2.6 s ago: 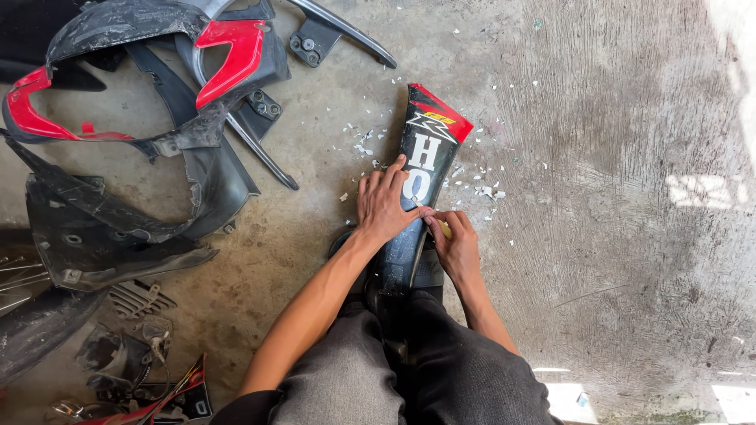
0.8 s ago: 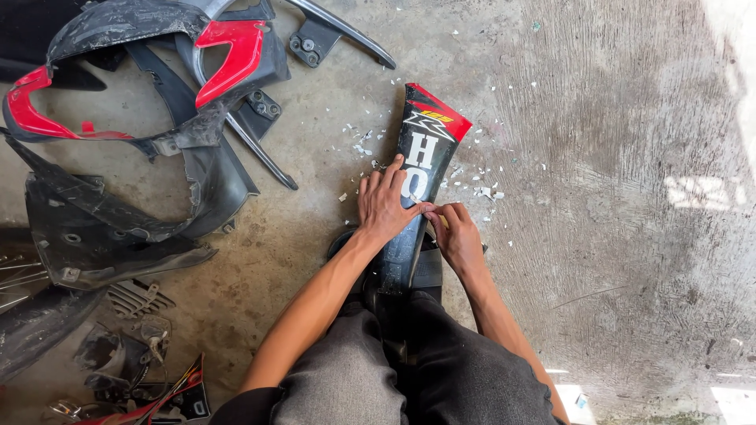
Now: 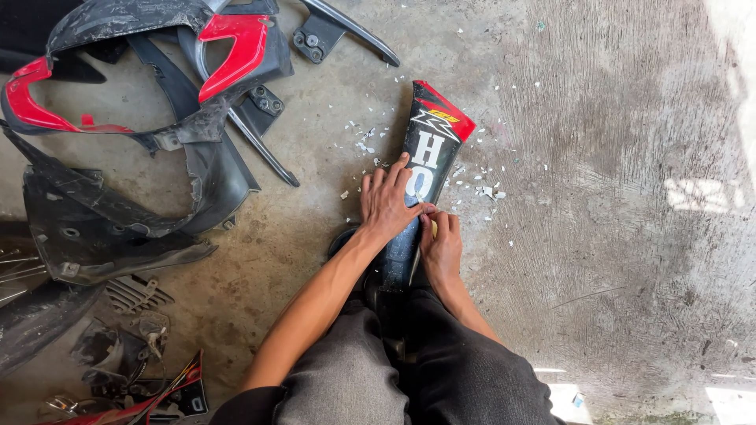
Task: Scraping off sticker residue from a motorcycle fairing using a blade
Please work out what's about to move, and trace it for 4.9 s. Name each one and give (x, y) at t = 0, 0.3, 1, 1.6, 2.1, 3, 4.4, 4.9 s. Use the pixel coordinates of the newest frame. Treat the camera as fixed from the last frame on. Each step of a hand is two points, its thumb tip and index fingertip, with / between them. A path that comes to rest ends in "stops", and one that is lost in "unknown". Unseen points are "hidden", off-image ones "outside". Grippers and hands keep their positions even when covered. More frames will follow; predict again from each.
pale yellow utility knife: (433, 227) (434, 227) (433, 204) (429, 191) (441, 197) (439, 195) (400, 226) (400, 228)
left hand: (437, 207)/(408, 173) (438, 208)/(408, 174) (425, 224)/(410, 174) (426, 223)/(404, 160) (424, 222)/(409, 159) (422, 222)/(410, 161) (394, 199)/(402, 204) (399, 202)/(405, 206)
right hand: (422, 217)/(427, 220) (422, 217)/(427, 221) (419, 203)/(425, 192) (423, 202)/(431, 197) (427, 199)/(430, 197) (429, 191)/(434, 193) (423, 198)/(427, 198) (428, 199)/(431, 200)

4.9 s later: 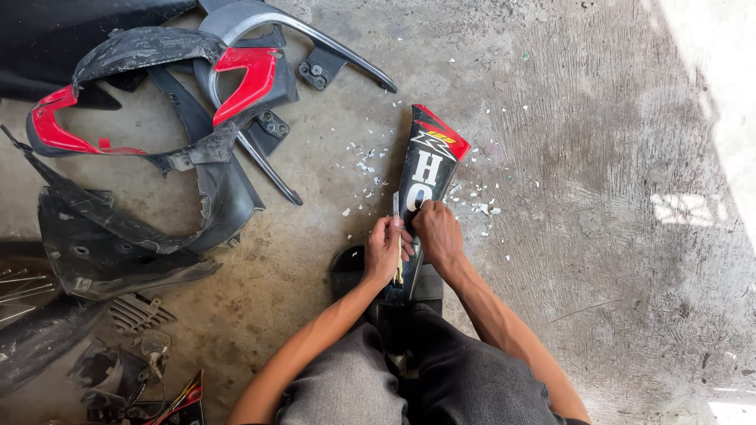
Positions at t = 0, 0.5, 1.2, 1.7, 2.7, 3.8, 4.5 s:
right hand: (424, 216)/(427, 217) (417, 217)/(421, 214) (421, 210)/(426, 215) (415, 210)/(420, 212) (440, 206)/(433, 207) (420, 204)/(426, 211) (438, 209)/(436, 209)

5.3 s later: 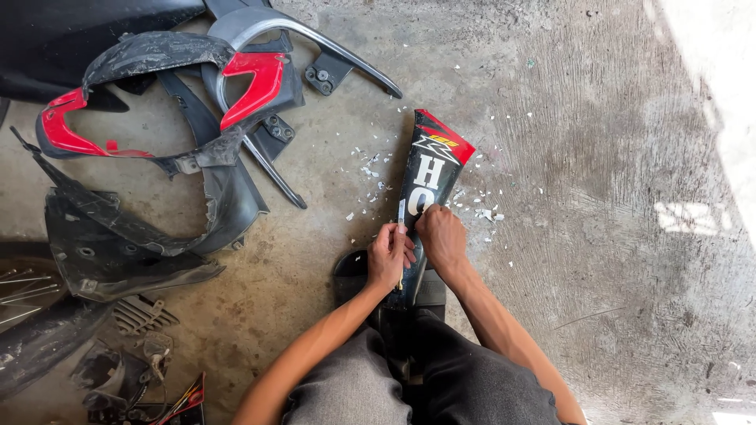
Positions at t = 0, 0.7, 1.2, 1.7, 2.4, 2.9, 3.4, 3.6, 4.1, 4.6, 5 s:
pale yellow utility knife: (400, 247) (401, 246) (401, 246) (399, 245) (401, 245) (400, 244) (402, 243) (402, 244) (399, 246) (425, 245) (426, 246)
left hand: (400, 227)/(407, 231) (398, 227)/(406, 232) (399, 227)/(406, 231) (397, 227)/(405, 233) (400, 229)/(407, 235) (399, 228)/(406, 234) (401, 227)/(408, 234) (401, 228)/(409, 233) (396, 226)/(404, 229) (416, 214)/(421, 204) (423, 215)/(417, 213)
right hand: (425, 222)/(430, 225) (427, 219)/(431, 217) (428, 218)/(431, 217) (422, 218)/(426, 216) (425, 214)/(426, 218) (413, 214)/(428, 211) (418, 200)/(427, 211) (421, 200)/(429, 210) (457, 204)/(449, 210) (427, 247)/(426, 245) (428, 246)/(427, 246)

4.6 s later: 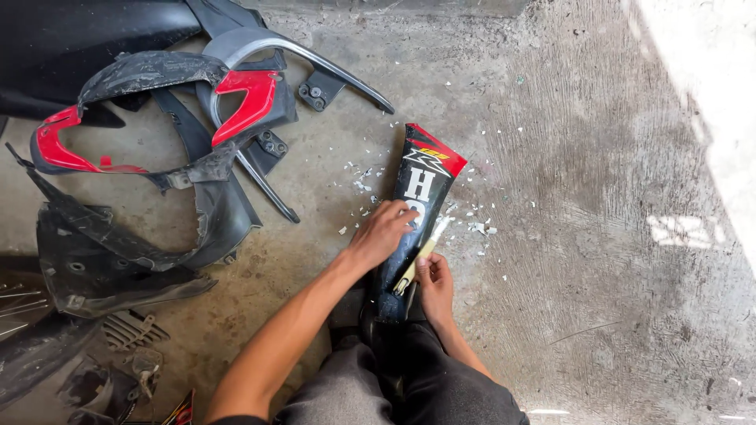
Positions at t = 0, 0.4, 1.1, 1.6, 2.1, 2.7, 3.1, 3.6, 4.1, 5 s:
left hand: (412, 226)/(417, 217) (419, 227)/(413, 226) (421, 221)/(416, 218) (418, 234)/(419, 223) (423, 222)/(420, 218) (420, 212)/(416, 217) (418, 213)/(415, 216) (419, 231)/(415, 221) (422, 218)/(418, 218) (430, 216)/(421, 215)

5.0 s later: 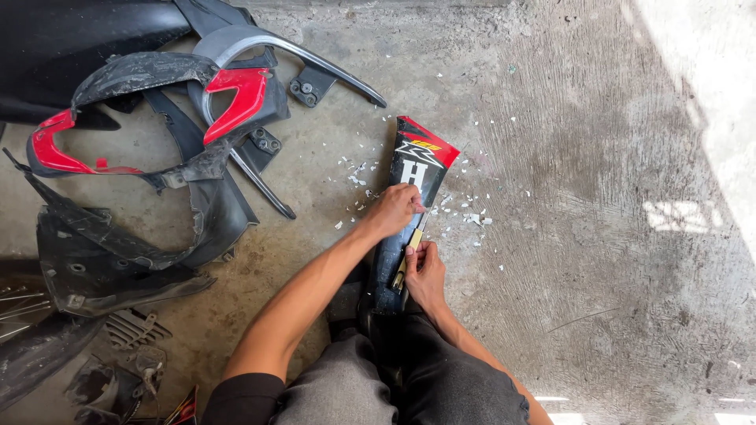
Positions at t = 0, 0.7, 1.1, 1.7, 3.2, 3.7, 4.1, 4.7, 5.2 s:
left hand: (424, 208)/(415, 207) (423, 212)/(419, 197) (420, 200)/(420, 190) (418, 190)/(414, 191) (411, 193)/(400, 199) (403, 192)/(392, 201) (402, 188)/(393, 201) (389, 191)/(390, 205) (383, 189)/(386, 205)

